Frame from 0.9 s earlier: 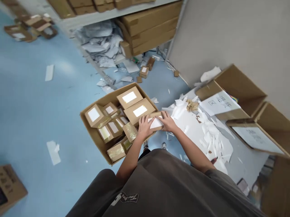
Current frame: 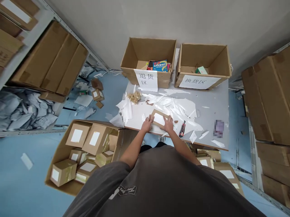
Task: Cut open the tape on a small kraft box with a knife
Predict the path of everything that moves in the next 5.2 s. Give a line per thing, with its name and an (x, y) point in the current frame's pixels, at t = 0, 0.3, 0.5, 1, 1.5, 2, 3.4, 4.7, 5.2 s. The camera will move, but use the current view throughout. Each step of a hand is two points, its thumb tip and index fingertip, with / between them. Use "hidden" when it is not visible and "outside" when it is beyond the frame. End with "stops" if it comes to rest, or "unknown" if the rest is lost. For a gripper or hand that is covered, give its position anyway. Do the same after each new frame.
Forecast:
red and black utility knife: (182, 129) (182, 129) (182, 129) (182, 129) (182, 129) (182, 129) (182, 129) (157, 112) (163, 116)
left hand: (151, 127)/(153, 117) (154, 127)/(151, 115) (154, 129)/(156, 118) (152, 121)/(153, 112) (156, 119)/(155, 112) (157, 118)/(156, 109) (157, 125)/(154, 110) (160, 126)/(154, 113) (160, 125)/(155, 113)

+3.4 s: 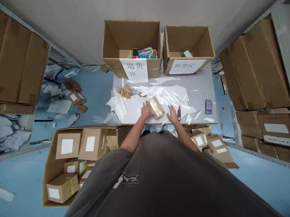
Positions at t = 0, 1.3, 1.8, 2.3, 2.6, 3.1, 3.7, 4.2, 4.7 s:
red and black utility knife: (179, 113) (153, 102) (160, 105) (167, 108) (171, 110) (166, 105) (168, 115) (173, 119) (169, 117)
left hand: (155, 115)/(149, 101) (158, 115)/(150, 104) (158, 115)/(150, 104) (159, 114)/(150, 104) (159, 114)/(151, 104) (157, 115)/(159, 111) (159, 119)/(158, 112) (159, 115)/(159, 107) (157, 112)/(158, 105)
right hand: (168, 114)/(167, 106) (153, 105)/(155, 103) unknown

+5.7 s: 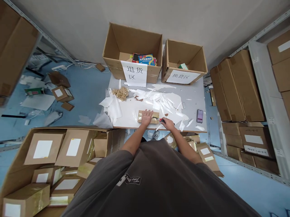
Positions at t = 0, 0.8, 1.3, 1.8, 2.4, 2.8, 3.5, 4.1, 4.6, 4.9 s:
red and black utility knife: (162, 121) (159, 109) (159, 117) (163, 112) (165, 120) (163, 120) (165, 125) (166, 123) (164, 122) (163, 121)
left hand: (152, 117)/(153, 111) (148, 119)/(146, 113) (146, 122)/(150, 122) (152, 124)/(153, 117) (153, 123)/(154, 113) (153, 124)/(153, 112) (153, 123)/(154, 116) (152, 118)/(154, 110) stops
right hand: (162, 122)/(162, 121) (155, 110)/(159, 109) (153, 118)/(158, 116) (159, 113)/(160, 113) (162, 119)/(162, 120) (162, 119)/(161, 121) (160, 121)/(162, 123) (165, 121)/(164, 123) (162, 123)/(161, 121) (161, 122)/(161, 120)

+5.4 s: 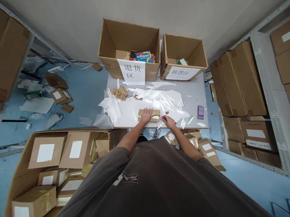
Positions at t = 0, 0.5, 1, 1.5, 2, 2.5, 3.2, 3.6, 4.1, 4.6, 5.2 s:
small taped kraft box with white label: (149, 115) (149, 115) (152, 115) (151, 116) (149, 112) (147, 110) (146, 111) (144, 111) (147, 110) (147, 110) (143, 111)
red and black utility knife: (164, 119) (168, 117) (163, 115) (161, 120) (163, 119) (159, 120) (146, 105) (145, 104) hidden hidden (156, 111)
left hand: (153, 114)/(153, 110) (153, 114)/(152, 109) (152, 118)/(149, 111) (152, 119)/(147, 114) (146, 117)/(145, 116) (146, 116)/(143, 114) (147, 116)/(144, 106) (147, 116)/(144, 106) (146, 116)/(142, 106) (147, 116)/(143, 106) (146, 117)/(149, 114)
right hand: (162, 119)/(162, 118) (167, 119)/(167, 117) (157, 114)/(161, 115) (158, 117)/(156, 115) (159, 116)/(158, 113) (156, 119)/(153, 116) (144, 106)/(146, 107) (142, 106)/(144, 105) (152, 122)/(153, 120) unknown

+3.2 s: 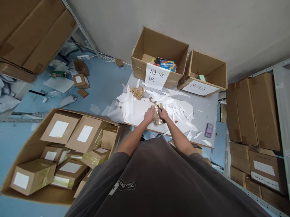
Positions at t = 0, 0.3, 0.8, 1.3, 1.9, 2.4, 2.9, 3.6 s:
red and black utility knife: (159, 108) (158, 107) hidden hidden (167, 116) (168, 126) (170, 130) (168, 133)
left hand: (157, 119)/(156, 109) (157, 119)/(156, 109) (157, 119)/(156, 108) (157, 119)/(156, 109) (156, 120)/(159, 117) (157, 126)/(159, 118) stops
right hand: (158, 109)/(159, 110) (155, 108)/(157, 108) (161, 126)/(162, 124) unknown

